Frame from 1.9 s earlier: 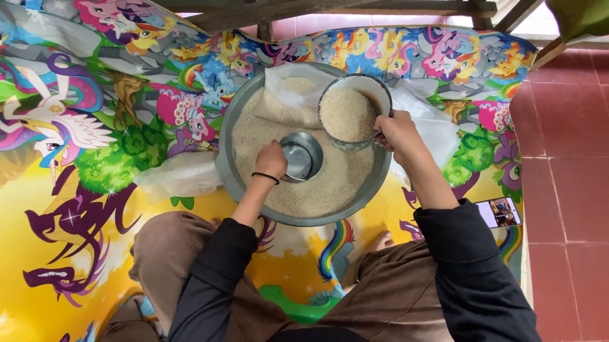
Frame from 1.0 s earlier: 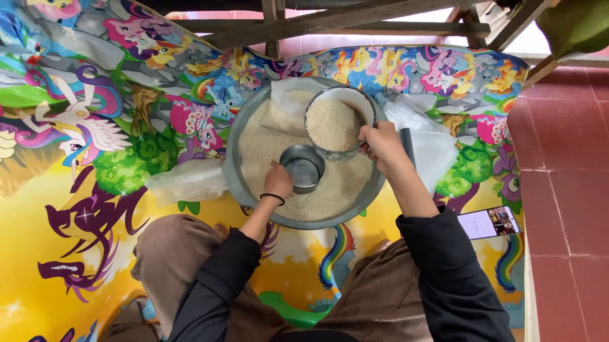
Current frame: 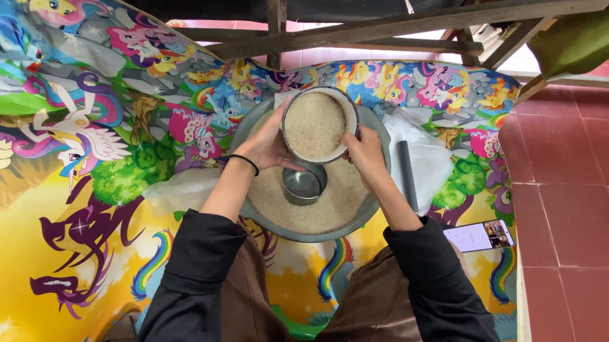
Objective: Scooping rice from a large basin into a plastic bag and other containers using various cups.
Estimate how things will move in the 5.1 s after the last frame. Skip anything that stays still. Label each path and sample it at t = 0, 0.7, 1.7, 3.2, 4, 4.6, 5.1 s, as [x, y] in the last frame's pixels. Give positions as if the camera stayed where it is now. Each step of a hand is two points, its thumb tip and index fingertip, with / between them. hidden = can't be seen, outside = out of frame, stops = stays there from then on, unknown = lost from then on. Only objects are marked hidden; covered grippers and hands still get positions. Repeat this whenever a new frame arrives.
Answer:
green and white marbled enamel mug: [320, 124] [316, 116] [316, 101] [316, 94] stops
left hand: [288, 89]/[306, 125] [280, 85]/[300, 110] [284, 85]/[304, 95] [288, 86]/[289, 78] stops
right hand: [345, 139]/[343, 144] [352, 107]/[348, 102] [356, 106]/[350, 88] [359, 105]/[352, 82] [359, 105]/[353, 82] stops

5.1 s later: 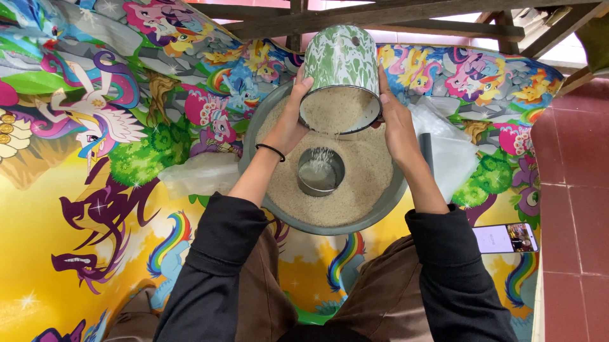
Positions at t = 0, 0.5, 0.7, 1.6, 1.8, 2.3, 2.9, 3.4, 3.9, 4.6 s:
left hand: [311, 73]/[306, 58] [313, 75]/[306, 58] [310, 83]/[305, 58] stops

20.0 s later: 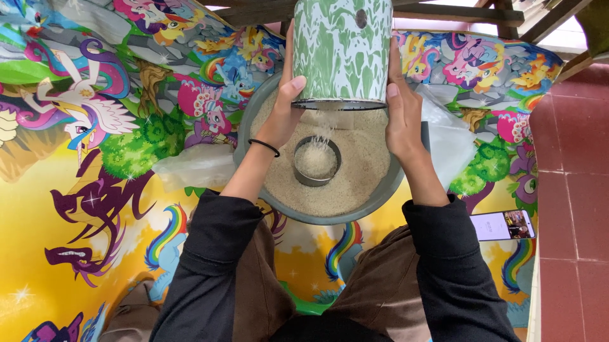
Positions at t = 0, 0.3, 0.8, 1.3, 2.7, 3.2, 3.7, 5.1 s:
green and white marbled enamel mug: [342, 50] [343, 50] [344, 50] [346, 51] [344, 63] [338, 100] [376, 116] [362, 162]
left hand: [305, 86]/[296, 26] [304, 86]/[296, 25] [309, 88]/[298, 22] [316, 91]/[298, 21] [307, 67]/[303, 37] [298, 84]/[301, 101] [312, 128]/[306, 122] [289, 166]/[275, 156]
right hand: [392, 86]/[392, 44] [393, 87]/[393, 43] [394, 87]/[396, 41] [395, 90]/[397, 42] [400, 86]/[377, 56] [352, 137]/[377, 91] [385, 140]/[379, 108] [355, 177]/[372, 152]

